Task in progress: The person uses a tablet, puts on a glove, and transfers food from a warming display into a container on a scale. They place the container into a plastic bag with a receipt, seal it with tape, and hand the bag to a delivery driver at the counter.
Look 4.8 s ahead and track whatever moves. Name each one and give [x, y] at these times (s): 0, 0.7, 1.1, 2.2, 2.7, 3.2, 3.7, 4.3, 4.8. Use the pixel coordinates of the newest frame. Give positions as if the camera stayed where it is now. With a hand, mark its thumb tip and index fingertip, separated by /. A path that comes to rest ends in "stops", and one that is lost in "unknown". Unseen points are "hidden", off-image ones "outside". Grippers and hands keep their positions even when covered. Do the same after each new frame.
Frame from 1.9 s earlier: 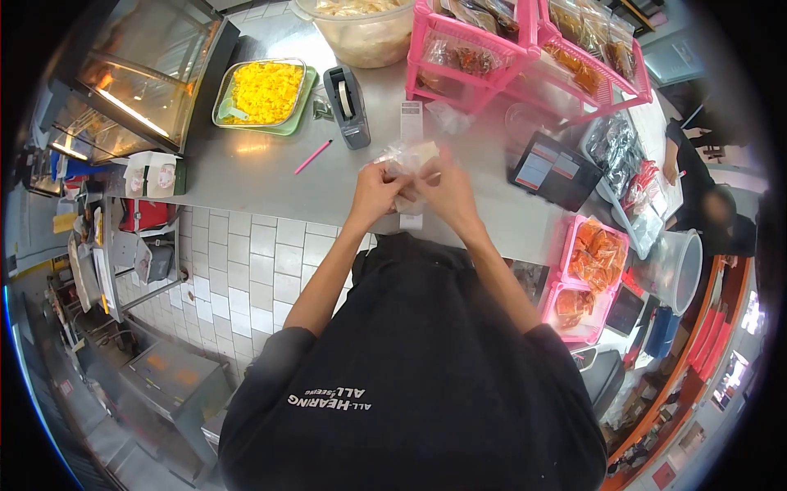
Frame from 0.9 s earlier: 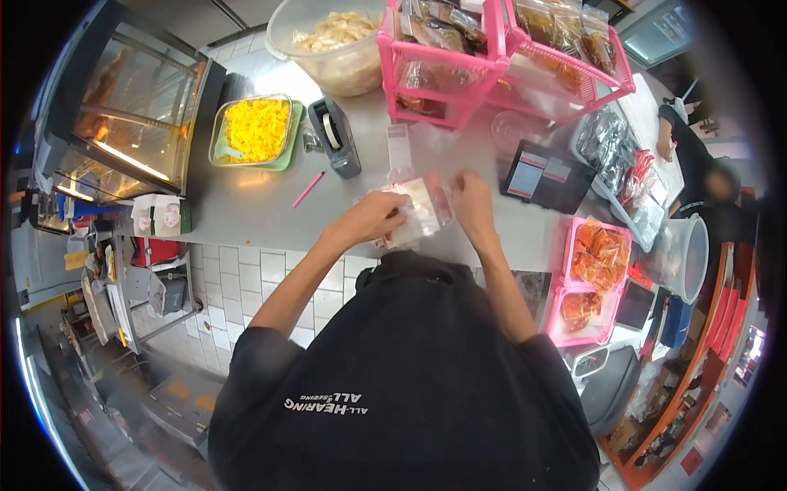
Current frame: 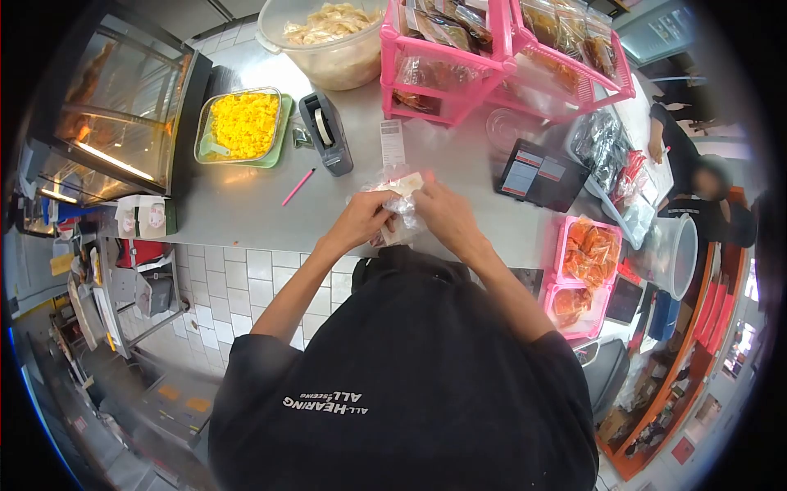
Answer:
clear plastic bag with food box: [401, 203] [396, 209] [433, 218] [445, 214] stops
long white printed receipt: [392, 147] [393, 149] [338, 168] [290, 277] [301, 270] [293, 273] [308, 260] [419, 225] [446, 247]
left hand: [392, 208]/[404, 207] [390, 141]/[381, 129] [292, 143]/[299, 138] [272, 246]/[280, 248] [303, 243]/[312, 242] [293, 251]/[299, 250] [307, 237]/[317, 235] [434, 253]/[436, 244] [460, 265]/[458, 252]
right hand: [418, 210]/[423, 204] [408, 214]/[402, 205] [421, 217]/[435, 202] [348, 181]/[352, 186] [309, 233]/[315, 219] [344, 150]/[348, 157] [318, 201]/[326, 185] [391, 144]/[388, 125] [407, 173]/[403, 158]

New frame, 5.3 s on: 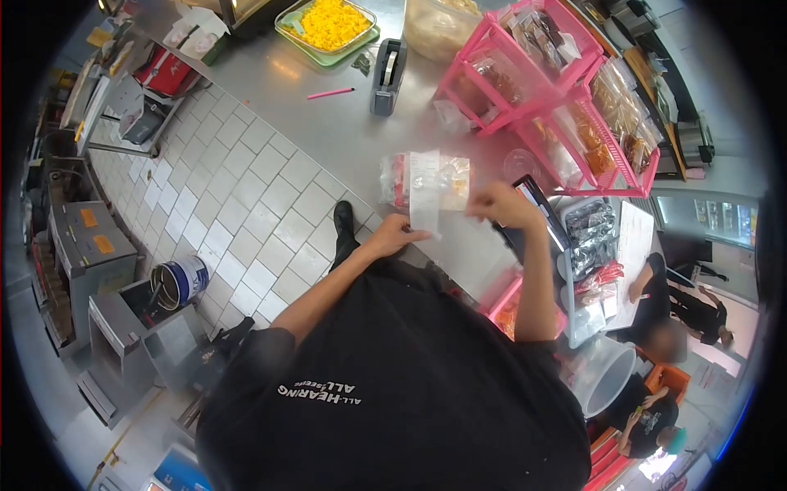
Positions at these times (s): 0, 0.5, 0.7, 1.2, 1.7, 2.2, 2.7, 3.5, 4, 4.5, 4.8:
clear plastic bag with food box: [430, 183] [431, 180] [431, 180] [431, 180] [431, 180] [431, 180] [431, 180] [431, 180] [427, 174] [419, 227] [386, 349]
long white printed receipt: [424, 194] [428, 187] [425, 185] [418, 182] [418, 182] [418, 182] [418, 182] [418, 182] [419, 168] [419, 225] [383, 356]
left hand: [428, 235]/[428, 230] [424, 227]/[423, 222] [426, 227]/[426, 219] [396, 260]/[389, 256] [397, 257]/[389, 255] [391, 252]/[385, 252] [387, 254]/[381, 254] [385, 254]/[380, 254] [363, 222]/[361, 226] [377, 193]/[385, 207] [400, 317]/[400, 333]
right hand: [471, 206]/[475, 207] [442, 204]/[465, 199] [478, 210]/[495, 205] [496, 242]/[522, 230] [510, 249]/[532, 247] [495, 251]/[507, 243] [502, 235]/[525, 220] [486, 239]/[509, 219] [441, 188]/[467, 161] [428, 248]/[440, 236] [388, 404]/[400, 407]

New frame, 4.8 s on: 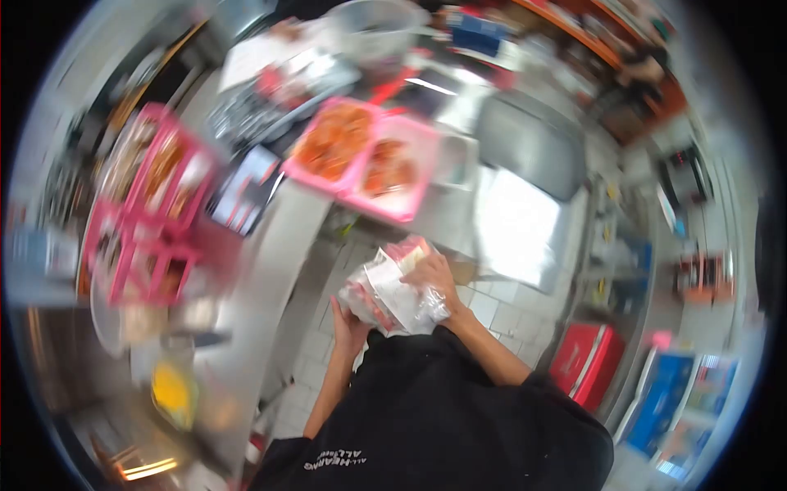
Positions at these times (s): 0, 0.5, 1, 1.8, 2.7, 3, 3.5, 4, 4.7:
clear plastic bag with food box: [393, 286] [604, 272] [653, 244] [626, 127] [570, 23] [557, 16] [548, 14] stops
long white printed receipt: [392, 292] [616, 270] [657, 240] [626, 124] [572, 23] [564, 16] [557, 14] hidden hidden
left hand: [330, 297]/[361, 283] [606, 254]/[596, 250] [650, 203]/[646, 217] [557, 116]/[551, 122] [577, 16]/[576, 12] [562, 7]/[561, 4] stops
right hand: [411, 290]/[406, 278] [668, 286]/[658, 277] [679, 243]/[675, 246] [637, 114]/[636, 113] [579, 12]/[577, 8] [564, 2]/outside stops

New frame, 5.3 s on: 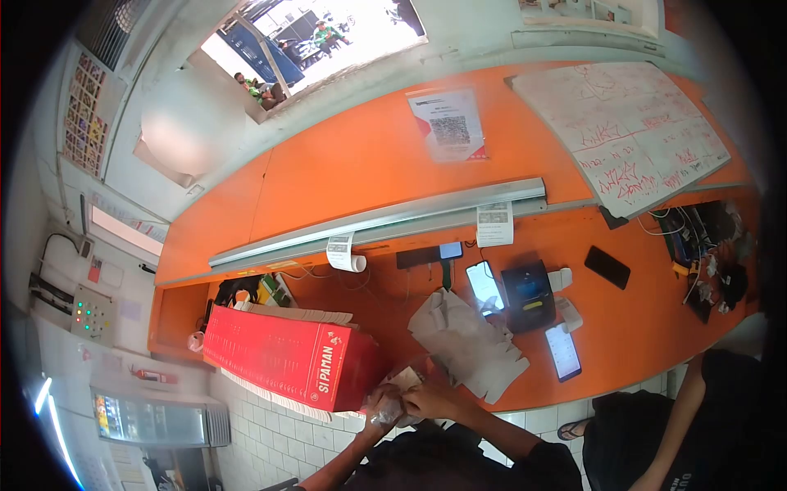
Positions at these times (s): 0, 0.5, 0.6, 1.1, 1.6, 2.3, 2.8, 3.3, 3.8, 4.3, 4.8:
clear plastic bag with food box: [403, 393] [404, 394] [403, 394] [404, 397] [405, 397] [398, 403] [383, 412] [376, 413] [404, 408] [422, 390] [313, 279]
long white printed receipt: hidden hidden hidden [402, 419] [400, 419] [393, 410] [388, 414] [397, 413] [407, 411] [417, 392] [320, 262]
left hand: [405, 407]/[399, 393] [409, 414]/[396, 392] [409, 422]/[387, 396] [389, 455]/[388, 449] [356, 452]/[358, 450] [379, 432]/[385, 431] [374, 429]/[378, 432] [349, 425]/[349, 422] [346, 408]/[351, 407] [357, 423]/[360, 424] [333, 453]/[342, 452]
right hand: [406, 405]/[410, 403] [414, 413]/[412, 407] [411, 412]/[407, 401] [402, 405]/[391, 396] [400, 405]/[395, 393] [406, 406]/[394, 391] [388, 398]/[389, 393] [373, 395]/[396, 385] [420, 393]/[426, 384] [435, 393]/[438, 384] [220, 79]/[290, 136]

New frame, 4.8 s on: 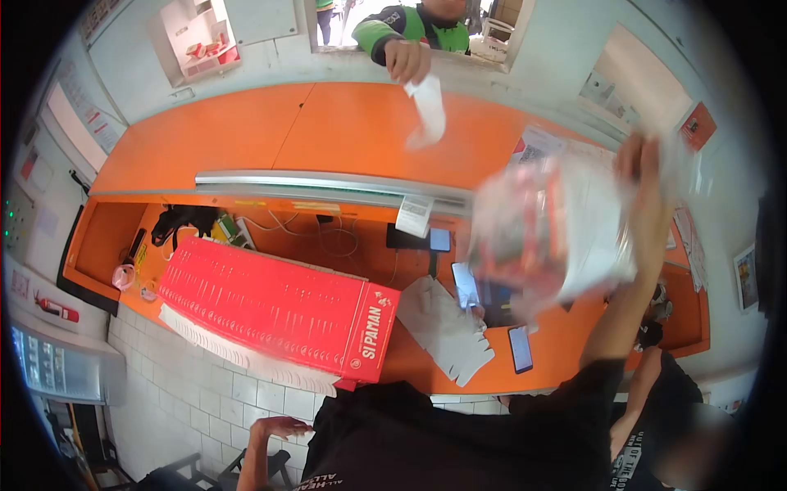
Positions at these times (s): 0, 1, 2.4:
clear plastic bag with food box: [551, 233] [443, 100] hidden
long white printed receipt: [596, 227] [413, 100] hidden
small white paper slip: [427, 110] [369, 139] [278, 437]
left hand: [304, 433]/[310, 432] [374, 133]/[371, 131] [301, 368]/[297, 380]
right hand: [649, 134]/[633, 171] [465, 37]/[480, 29] [332, 397]/[325, 386]

